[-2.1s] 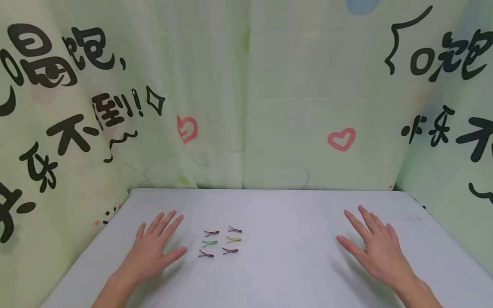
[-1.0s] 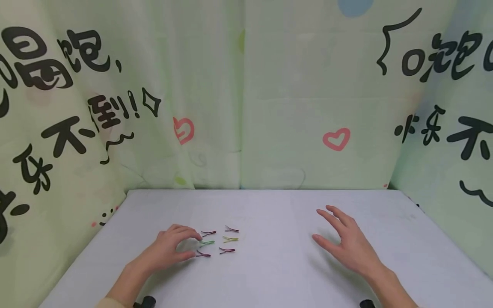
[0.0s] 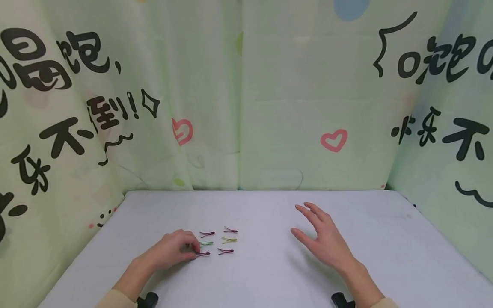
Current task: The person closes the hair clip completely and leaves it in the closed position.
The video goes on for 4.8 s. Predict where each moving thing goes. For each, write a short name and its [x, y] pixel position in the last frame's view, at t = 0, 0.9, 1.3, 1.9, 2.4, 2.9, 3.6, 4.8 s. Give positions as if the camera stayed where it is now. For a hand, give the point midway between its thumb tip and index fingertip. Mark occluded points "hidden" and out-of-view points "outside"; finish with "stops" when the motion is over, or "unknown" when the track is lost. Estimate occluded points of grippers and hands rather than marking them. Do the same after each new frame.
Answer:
red snap hair clip: [203, 254] [203, 253] [207, 255] [220, 242] [236, 236] [251, 232] [260, 232] [261, 229]
left hand: [205, 253] [205, 252] [208, 253] [221, 241] [237, 234] [252, 230] [261, 229] [264, 227]
right hand: [300, 217] [293, 218] [287, 219] [279, 219] [273, 220] [269, 225] [271, 232] [273, 231]

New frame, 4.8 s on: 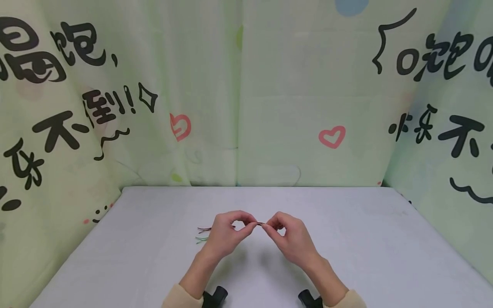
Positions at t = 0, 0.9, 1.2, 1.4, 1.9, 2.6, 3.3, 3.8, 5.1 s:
red snap hair clip: [260, 224] [263, 224] [263, 222] [263, 222] [268, 220] [284, 223] [295, 227] stops
red snap hair clip: [205, 229] [205, 229] [205, 229] [205, 229] [205, 229] [205, 229] [205, 229] [205, 228] [216, 214]
left hand: [262, 222] [263, 221] [263, 220] [263, 219] [246, 211] [211, 216] [205, 227] [207, 227] [217, 214]
right hand: [271, 226] [273, 223] [273, 222] [273, 223] [279, 223] [294, 223] [304, 228] [306, 228] [300, 212]

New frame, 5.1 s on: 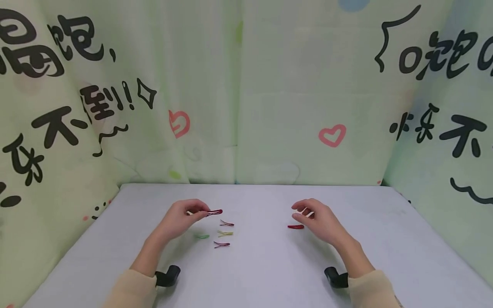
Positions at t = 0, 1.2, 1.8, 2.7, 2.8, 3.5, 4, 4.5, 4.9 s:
red snap hair clip: [215, 212] [258, 221] [259, 218] [260, 216] [260, 216] [260, 219] [259, 221] [270, 225] [279, 226]
left hand: [216, 213] [259, 220] [260, 217] [261, 216] [260, 215] [260, 217] [250, 213] [223, 217] [212, 222]
right hand: [299, 211] [270, 221] [271, 220] [271, 219] [271, 219] [267, 219] [270, 221] [279, 226] [287, 226]

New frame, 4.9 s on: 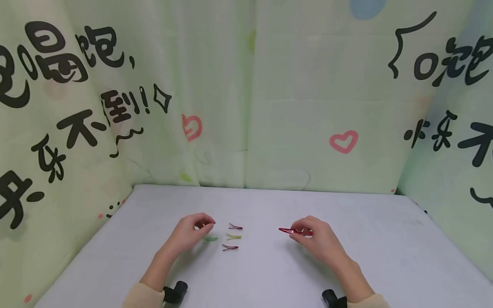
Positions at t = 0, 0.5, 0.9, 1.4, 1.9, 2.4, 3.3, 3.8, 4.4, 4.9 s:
red snap hair clip: [288, 230] [300, 232] [307, 235] [307, 237] [306, 238] [306, 239] [304, 239] [304, 239] [304, 239] hidden
green snap hair clip: [210, 239] [210, 239] [210, 239] [210, 239] [211, 237] [209, 233] [213, 217] [224, 215] [244, 216] [257, 218]
left hand: [221, 224] [214, 229] [213, 233] [213, 235] [213, 235] [211, 231] [214, 217] [226, 213] [245, 214] [258, 216]
right hand: [296, 232] [309, 233] [315, 236] [314, 237] [314, 237] [314, 235] [314, 221] [310, 220] [292, 220] [277, 220]

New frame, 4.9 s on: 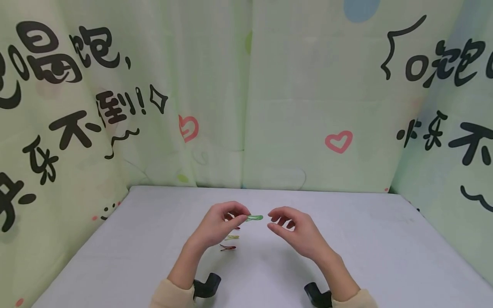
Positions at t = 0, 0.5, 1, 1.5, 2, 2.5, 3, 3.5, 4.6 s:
green snap hair clip: [255, 217] [260, 222] [262, 222] [262, 225] [261, 225] [263, 223] [262, 227] [265, 229] [287, 234]
left hand: [255, 216] [261, 220] [263, 224] [262, 223] [262, 223] [262, 221] [262, 224] [253, 221] [234, 217]
right hand: [274, 220] [270, 224] [274, 222] [273, 226] [273, 227] [272, 223] [271, 228] [275, 229] [295, 234]

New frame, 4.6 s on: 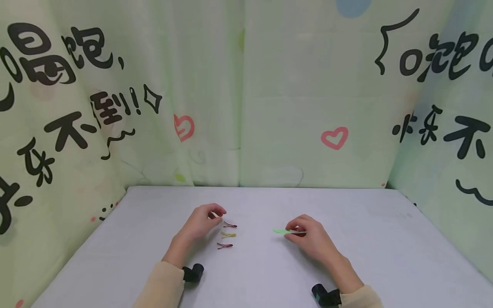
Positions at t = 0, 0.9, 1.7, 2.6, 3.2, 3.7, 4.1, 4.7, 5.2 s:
green snap hair clip: [283, 231] [301, 240] [300, 241] [298, 240] [298, 240] hidden hidden hidden hidden
red snap hair clip: [230, 226] [230, 226] [232, 221] [239, 209] [247, 210] [253, 213] stops
left hand: [231, 215] [231, 222] [232, 220] [239, 209] [247, 210] [252, 211] [256, 213] stops
right hand: [291, 231] [310, 239] [309, 236] [304, 217] [280, 213] [268, 214] stops

